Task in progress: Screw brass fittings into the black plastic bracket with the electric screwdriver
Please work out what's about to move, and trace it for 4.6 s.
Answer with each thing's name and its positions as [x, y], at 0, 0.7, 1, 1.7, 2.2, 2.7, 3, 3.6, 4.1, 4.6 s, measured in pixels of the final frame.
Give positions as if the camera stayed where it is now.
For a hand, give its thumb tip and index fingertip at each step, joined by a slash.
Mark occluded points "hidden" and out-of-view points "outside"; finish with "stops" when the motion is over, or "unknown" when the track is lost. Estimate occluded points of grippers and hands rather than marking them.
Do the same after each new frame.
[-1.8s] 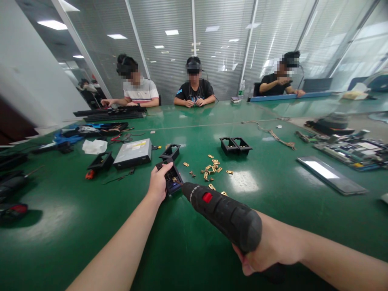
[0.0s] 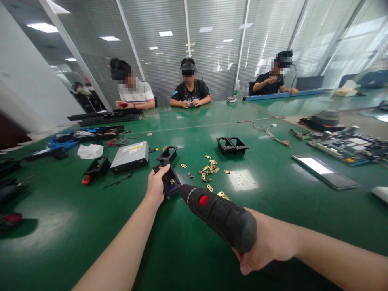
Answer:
right hand: outside/[229, 245] outside/[221, 241] outside/[224, 243] outside/[224, 244] outside/[224, 244] outside/[221, 240] outside/[221, 241] outside/[221, 240] outside/[227, 244] outside/[218, 240]

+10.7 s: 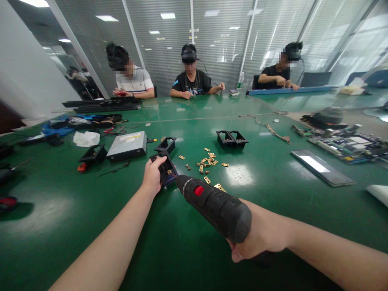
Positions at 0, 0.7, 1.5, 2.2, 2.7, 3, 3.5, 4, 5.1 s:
right hand: [235, 281]/[215, 231] [236, 284]/[218, 233] [235, 283]/[218, 232] [238, 282]/[215, 231] [236, 282]/[215, 232] [238, 281]/[217, 232] [236, 282]/[222, 235] [241, 281]/[216, 231] [238, 290]/[219, 234]

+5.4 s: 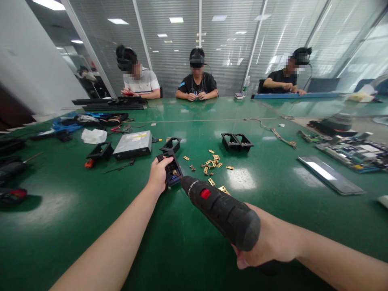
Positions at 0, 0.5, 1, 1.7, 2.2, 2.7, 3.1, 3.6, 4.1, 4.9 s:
black electric screwdriver with red switch: [222, 213] [221, 213] [222, 212] [222, 208] [221, 206] [221, 202] [222, 199] [227, 174] [219, 196] [219, 200]
left hand: [174, 157]/[166, 158] [174, 157]/[166, 159] [174, 157]/[166, 159] [173, 157]/[166, 159] [173, 157]/[166, 158] [173, 157]/[165, 158] [172, 156]/[165, 158] [171, 153]/[163, 156] [160, 143]/[162, 157] [161, 148]/[167, 156]
right hand: outside/[226, 237] outside/[221, 237] outside/[221, 234] [243, 286]/[225, 234] [234, 258]/[223, 228] [216, 245]/[214, 219] [222, 253]/[216, 221] [232, 203]/[221, 192] [223, 234]/[223, 211] [207, 243]/[200, 215]

